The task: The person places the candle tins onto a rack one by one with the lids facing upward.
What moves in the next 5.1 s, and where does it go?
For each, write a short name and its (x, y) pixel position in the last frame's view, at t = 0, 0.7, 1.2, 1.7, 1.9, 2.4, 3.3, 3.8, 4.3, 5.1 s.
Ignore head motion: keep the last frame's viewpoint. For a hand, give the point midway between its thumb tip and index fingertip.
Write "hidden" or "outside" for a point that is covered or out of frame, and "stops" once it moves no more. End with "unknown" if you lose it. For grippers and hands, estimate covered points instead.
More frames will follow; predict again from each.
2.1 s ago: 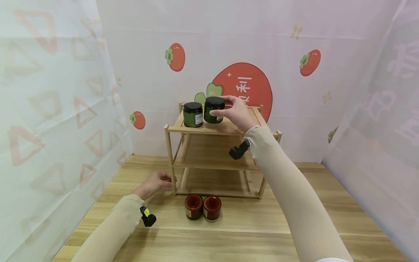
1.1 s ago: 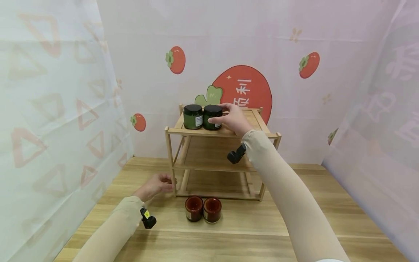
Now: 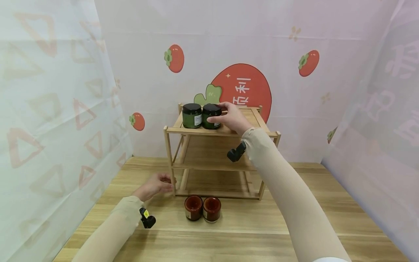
right hand: (212, 111) (220, 105) (223, 114) (226, 131) (225, 139) (221, 157) (214, 186) (213, 197) (213, 202) (210, 207)

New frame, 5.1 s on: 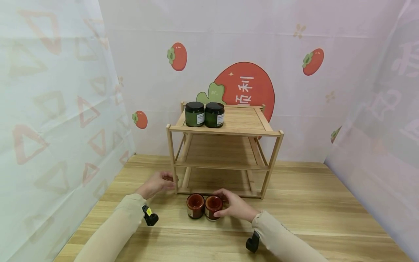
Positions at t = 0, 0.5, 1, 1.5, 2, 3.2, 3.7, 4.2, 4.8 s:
amber candle jar with silver lid: (213, 207) (213, 207) (214, 208) (214, 208) (214, 208) (215, 207) (223, 191) (228, 186) (228, 189)
right hand: (212, 206) (212, 207) (212, 209) (212, 209) (212, 210) (213, 209) (221, 192) (226, 186) (226, 187)

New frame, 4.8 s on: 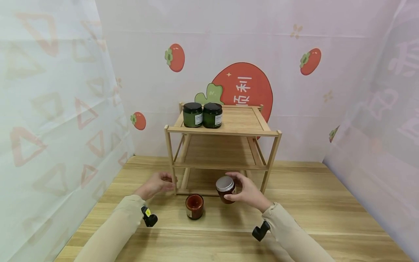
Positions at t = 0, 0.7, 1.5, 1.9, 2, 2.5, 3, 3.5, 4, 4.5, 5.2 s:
amber candle jar with silver lid: (227, 189) (228, 188) (231, 182) (234, 175) (234, 174) (237, 162) (241, 151) (241, 135) (237, 120) (236, 115) (236, 111)
right hand: (225, 187) (227, 186) (231, 179) (234, 172) (234, 171) (238, 159) (243, 147) (242, 129) (239, 114) (236, 109) (236, 106)

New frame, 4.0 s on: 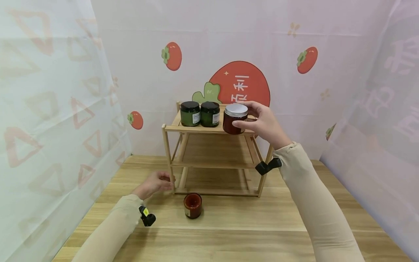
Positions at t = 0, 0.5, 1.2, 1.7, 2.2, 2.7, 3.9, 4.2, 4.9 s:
amber candle jar with silver lid: (235, 119) (233, 114) (234, 110) (234, 109) (231, 110) (230, 112) stops
right hand: (236, 112) (234, 108) (234, 105) (233, 104) (232, 104) (231, 107) (229, 111) (231, 108) (238, 96)

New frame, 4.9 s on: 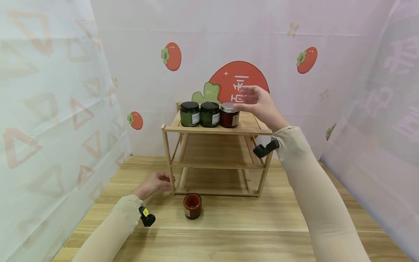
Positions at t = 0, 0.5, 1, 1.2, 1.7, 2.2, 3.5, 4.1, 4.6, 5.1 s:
right hand: (237, 97) (231, 102) (216, 131) (213, 144) (203, 170) (197, 185) (194, 201) (194, 205) stops

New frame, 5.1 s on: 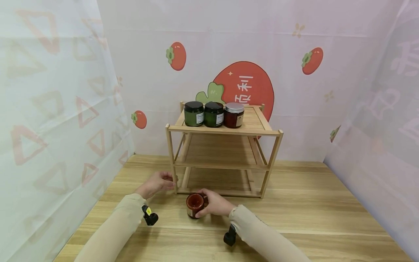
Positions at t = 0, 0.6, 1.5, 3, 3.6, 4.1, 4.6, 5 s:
amber candle jar with black lid: (195, 206) (196, 206) (201, 197) (217, 185) (221, 183) (227, 177) (235, 163) (245, 150)
right hand: (195, 207) (194, 208) (200, 199) (216, 183) (219, 181) (226, 174) (236, 161) (247, 146)

